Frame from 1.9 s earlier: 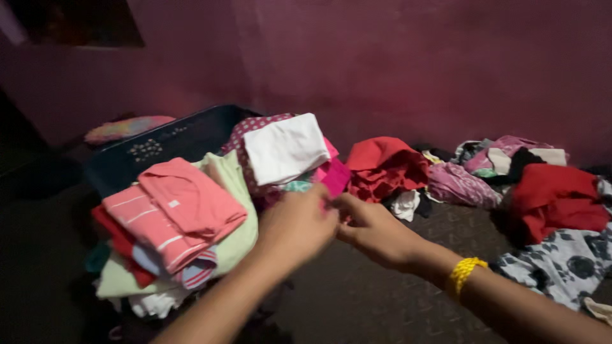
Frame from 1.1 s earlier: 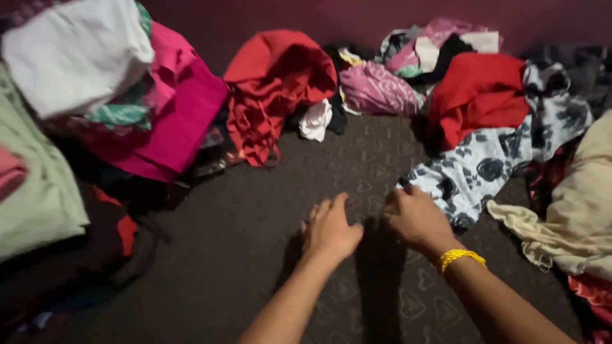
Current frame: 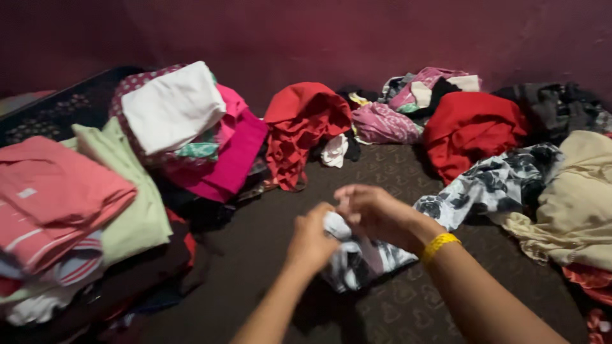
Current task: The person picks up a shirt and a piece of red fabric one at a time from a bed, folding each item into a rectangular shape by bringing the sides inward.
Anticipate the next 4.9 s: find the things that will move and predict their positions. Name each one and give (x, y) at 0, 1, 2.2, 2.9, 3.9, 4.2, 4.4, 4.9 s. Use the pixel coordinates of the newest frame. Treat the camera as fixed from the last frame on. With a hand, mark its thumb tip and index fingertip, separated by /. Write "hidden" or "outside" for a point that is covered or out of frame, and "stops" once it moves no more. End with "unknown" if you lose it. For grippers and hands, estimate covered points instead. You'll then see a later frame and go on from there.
white shirt with black rose print: (445, 205) (320, 188) (319, 211) (287, 195) (337, 190) (299, 203) (256, 181) (287, 200)
left hand: (340, 237)/(336, 210) (297, 266)/(297, 232) (286, 261)/(279, 238) (341, 311)/(352, 297) (264, 259)/(268, 237) (275, 266)/(285, 239) (290, 258)/(295, 238) (286, 250)/(290, 235)
right hand: (342, 205)/(333, 195) (401, 234)/(411, 216) (431, 242)/(432, 226) (354, 215)/(341, 209) (504, 165)/(504, 168) (420, 224)/(415, 203) (348, 259)/(327, 232) (361, 236)/(357, 230)

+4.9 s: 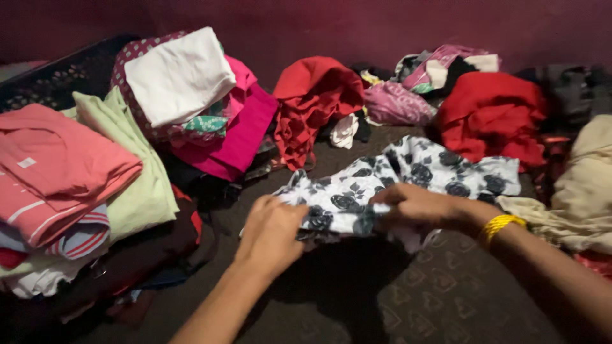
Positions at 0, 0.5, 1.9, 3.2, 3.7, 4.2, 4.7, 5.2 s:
white shirt with black rose print: (387, 186) (381, 160) (394, 184) (436, 116) (380, 189) (393, 197) (391, 149) (360, 195)
left hand: (299, 236)/(304, 221) (229, 90)/(257, 98) (333, 224)/(333, 215) (272, 174)/(285, 146) (260, 224)/(267, 217) (237, 246)/(247, 233) (247, 94)/(221, 71) (213, 248)/(225, 235)
right hand: (377, 224)/(372, 218) (518, 182)/(518, 174) (375, 241)/(383, 245) (553, 237)/(568, 214) (448, 255)/(437, 221) (423, 251)/(414, 234) (529, 170)/(535, 148) (469, 247)/(455, 224)

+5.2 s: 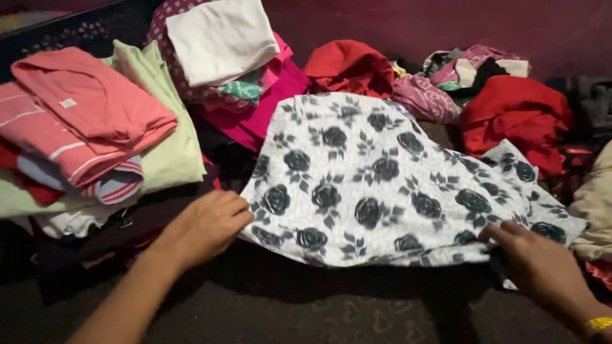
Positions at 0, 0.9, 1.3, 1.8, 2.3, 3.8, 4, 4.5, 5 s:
white shirt with black rose print: (392, 191) (407, 232) (399, 208) (404, 217) (397, 223) (382, 211) (381, 211) (377, 218) (378, 212)
left hand: (236, 230)/(250, 218) (247, 279)/(252, 267) (266, 243)/(242, 218) (235, 265)/(254, 227) (280, 224)/(266, 210) (305, 184)/(292, 155) (304, 173)/(317, 157) (284, 210)/(285, 207) (276, 180)/(268, 169)
right hand: (495, 256)/(484, 231) (529, 293)/(507, 294) (490, 245)/(493, 222) (463, 263)/(440, 253) (425, 255)/(418, 229) (415, 176)/(420, 158) (417, 180)/(420, 162) stops

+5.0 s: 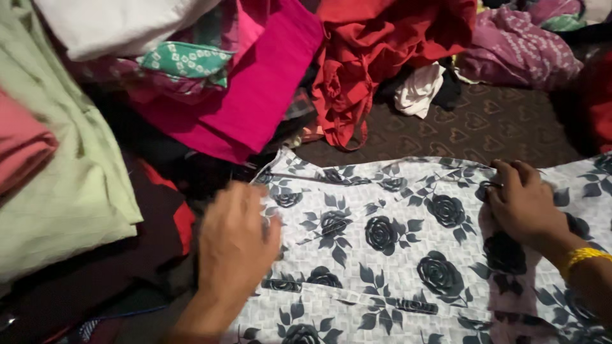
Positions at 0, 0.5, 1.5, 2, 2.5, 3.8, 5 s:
white shirt with black rose print: (430, 253) (433, 255) (451, 276) (481, 309) (473, 303) (450, 304) (482, 318)
left hand: (265, 209)/(250, 192) (280, 175)/(288, 151) (258, 168)/(265, 154) (233, 235)/(243, 219) (257, 251)/(234, 240) (261, 200)/(255, 197) (244, 289)/(254, 269)
right hand: (491, 191)/(498, 162) (487, 191)/(497, 161) (554, 232)/(567, 206) (576, 317)/(560, 288) (542, 324)/(520, 274) (556, 333)/(510, 281) outside/(504, 275)

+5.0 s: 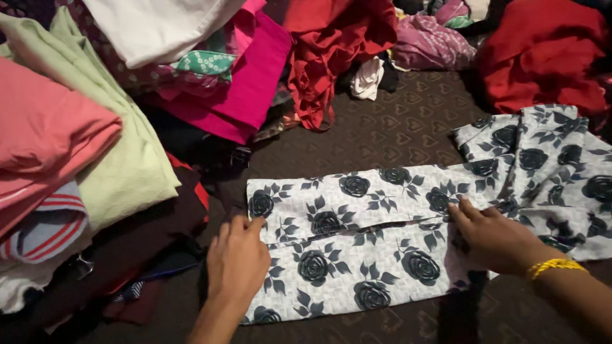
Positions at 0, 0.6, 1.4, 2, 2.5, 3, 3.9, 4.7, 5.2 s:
white shirt with black rose print: (435, 225) (436, 229) (474, 205) (465, 214) (471, 215) (466, 221) (408, 228) (409, 214) (402, 211)
left hand: (256, 241)/(261, 225) (257, 247)/(243, 242) (346, 226)/(355, 208) (375, 271)/(349, 218) (361, 326)/(370, 283) (345, 258)/(340, 213) (328, 267)/(322, 236) (413, 236)/(403, 188) (436, 243)/(459, 204)
right hand: (460, 252)/(450, 200) (456, 240)/(455, 202) (434, 218)/(432, 202) (397, 236)/(408, 198) (415, 241)/(400, 201) (415, 252)/(406, 203) (443, 239)/(397, 186) (591, 174)/(595, 173) outside/(603, 198)

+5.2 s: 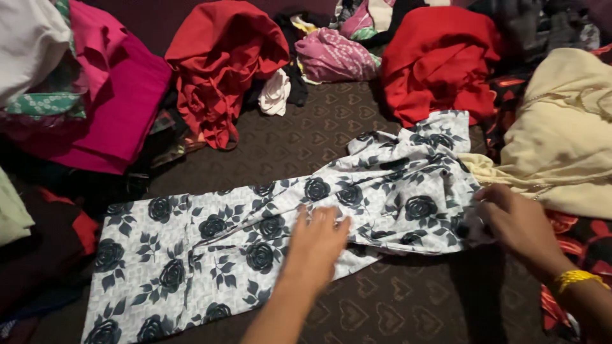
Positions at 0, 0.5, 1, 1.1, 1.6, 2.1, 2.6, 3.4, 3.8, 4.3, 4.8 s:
white shirt with black rose print: (296, 229) (297, 235) (305, 232) (306, 231) (295, 230) (290, 227) (332, 239) (338, 232) (358, 233) (343, 238) (346, 241)
left hand: (324, 260)/(345, 219) (432, 254)/(435, 238) (406, 228)/(408, 220) (416, 234)/(419, 225) (378, 219)/(379, 213) (370, 244)/(367, 246) (365, 249)/(355, 247) (410, 151)/(404, 148) (332, 77)/(356, 86) (356, 234)/(325, 221) (296, 217)/(304, 208)
right hand: (483, 205)/(480, 201) (507, 250)/(489, 221) (564, 251)/(551, 228) (575, 205)/(577, 190) (430, 160)/(408, 139) (465, 181)/(469, 175) (562, 237)/(578, 224) (494, 269)/(517, 247) (498, 265)/(522, 226) (494, 268)/(524, 207) (541, 261)/(563, 239)

